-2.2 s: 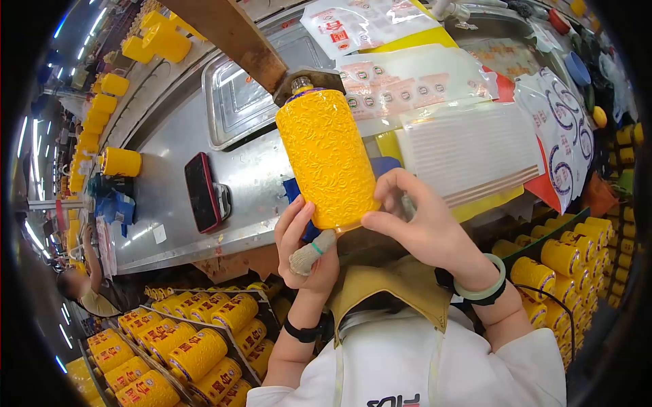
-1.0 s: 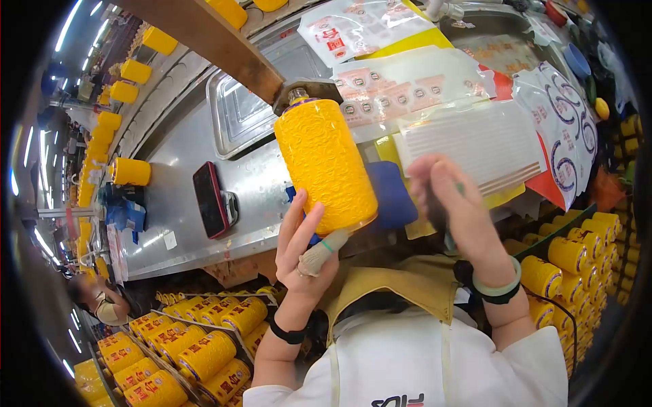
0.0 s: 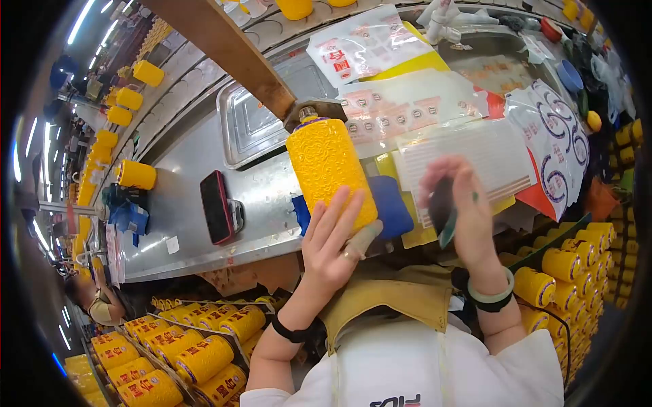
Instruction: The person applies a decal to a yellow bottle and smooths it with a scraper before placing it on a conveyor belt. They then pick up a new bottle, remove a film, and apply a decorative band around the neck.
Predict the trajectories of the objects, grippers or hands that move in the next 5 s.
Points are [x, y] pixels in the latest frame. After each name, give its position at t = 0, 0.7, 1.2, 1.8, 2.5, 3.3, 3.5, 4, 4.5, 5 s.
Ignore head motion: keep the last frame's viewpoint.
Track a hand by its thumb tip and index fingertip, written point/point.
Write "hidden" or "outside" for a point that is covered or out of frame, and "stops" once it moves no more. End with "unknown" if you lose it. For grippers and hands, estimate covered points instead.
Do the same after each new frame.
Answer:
green scraper: [443, 210] [487, 225] [491, 225] [499, 86] hidden hidden [303, 62] [338, 128] [358, 120] [359, 127]
red character decal: [338, 61] [338, 61] [338, 61] [338, 61] [337, 70] [330, 101] [327, 117] [316, 170] [329, 166] [326, 168]
left hand: [361, 227]/[372, 223] [359, 232]/[376, 225] [360, 227]/[310, 181] [356, 224]/[304, 174] [350, 224]/[307, 175] [350, 227]/[305, 176] [351, 225]/[292, 175] [340, 230]/[285, 152] [328, 181]/[298, 144] [318, 177]/[291, 143]
right hand: [466, 164]/[431, 168] [509, 184]/[475, 181] [461, 216]/[456, 203] [488, 69]/[484, 71] [362, 78]/[340, 79] [302, 88]/[297, 86] [297, 75]/[293, 67] [307, 152]/[312, 128] [315, 136]/[341, 122] [321, 126]/[339, 125]

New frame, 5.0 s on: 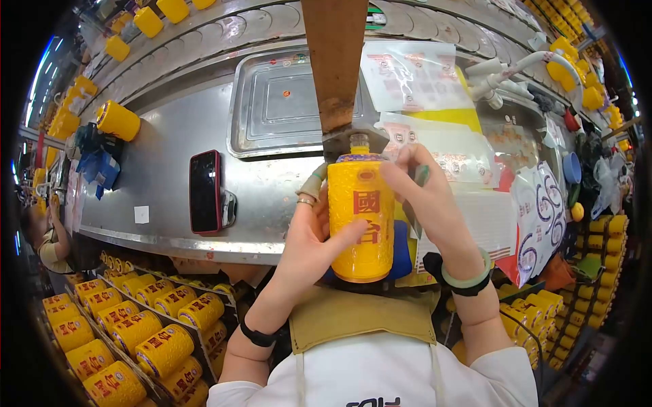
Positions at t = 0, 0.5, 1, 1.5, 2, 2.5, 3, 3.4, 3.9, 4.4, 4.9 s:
green scraper: [417, 185] [413, 201] [414, 204] [416, 203] [415, 202] [415, 202] [418, 197] [413, 173] [410, 177] [358, 174] [405, 160]
left hand: [364, 223]/[332, 166] [352, 197]/[331, 154] unknown
right hand: [381, 169]/[395, 172] [375, 197]/[393, 195] [376, 198]/[396, 197] [380, 195]/[395, 195] [376, 197]/[394, 195] [375, 200]/[393, 195] [377, 195]/[395, 189] [368, 175]/[386, 164] [403, 154]/[400, 141] [368, 172]/[352, 158] [408, 146]/[402, 136]

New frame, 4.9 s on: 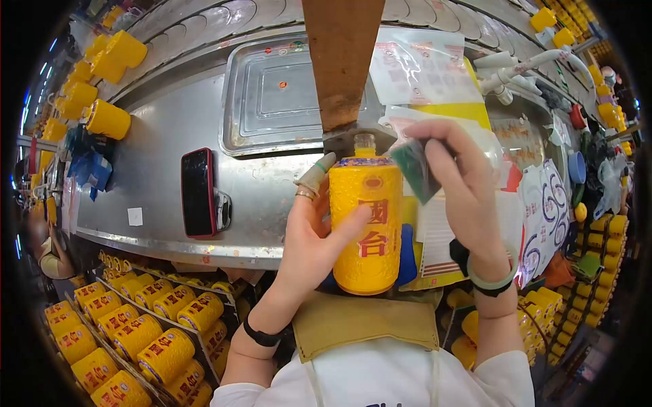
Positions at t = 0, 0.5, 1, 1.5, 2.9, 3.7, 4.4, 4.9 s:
green scraper: [418, 168] [418, 198] [417, 229] [417, 229] [416, 225] [415, 224] [418, 213] [396, 238]
right hand: [422, 152]/[415, 140] [379, 206]/[391, 162] [380, 243]/[398, 185] [381, 243]/[396, 186] [380, 237]/[395, 187] [382, 237]/[394, 188] [412, 215]/[425, 166] [401, 273]/[385, 268]

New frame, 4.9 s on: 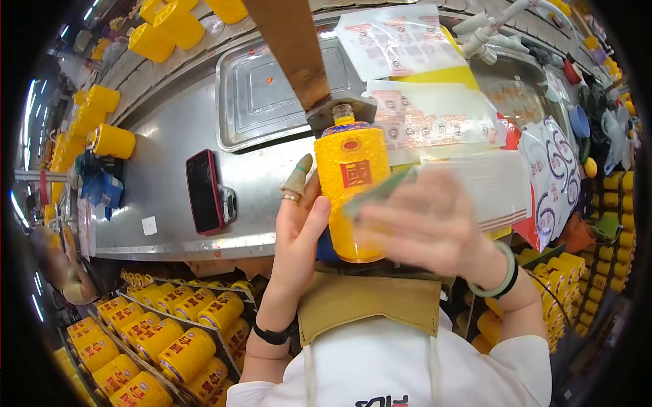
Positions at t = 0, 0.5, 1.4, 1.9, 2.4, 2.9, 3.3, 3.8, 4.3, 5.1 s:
green scraper: [380, 193] [402, 186] [400, 163] [398, 160] [403, 160] [400, 173] [404, 167] [370, 152] [324, 133] [420, 129]
left hand: [327, 197]/[313, 157] [348, 200]/[321, 157] [347, 172]/[318, 129] [334, 171]/[312, 134] [338, 177]/[300, 135] [390, 234]/[371, 174] [371, 223]/[334, 173] [314, 212]/[298, 170] [293, 208]/[291, 168] [340, 160]/[323, 130]
right hand: [393, 231]/[372, 224] [411, 173]/[413, 153] [362, 171]/[374, 131] [366, 164]/[373, 125] [372, 164]/[375, 126] [395, 160]/[380, 135] [408, 145]/[391, 119] [370, 124]/[350, 109] [351, 169]/[330, 153] [416, 108]/[423, 99]

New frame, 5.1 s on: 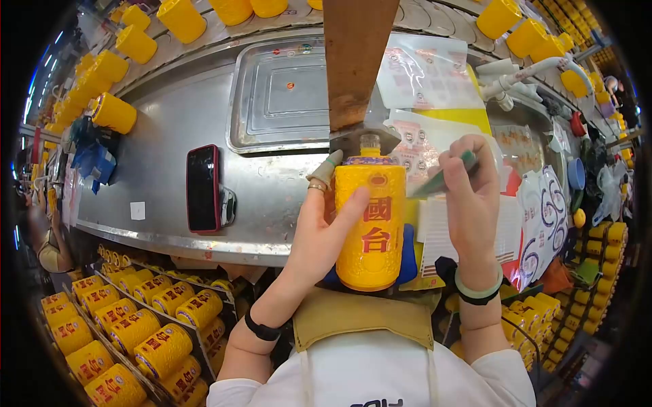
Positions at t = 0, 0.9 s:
green scraper: [444, 176] [424, 202]
right hand: [446, 156]/[453, 147] [384, 202]/[398, 163]

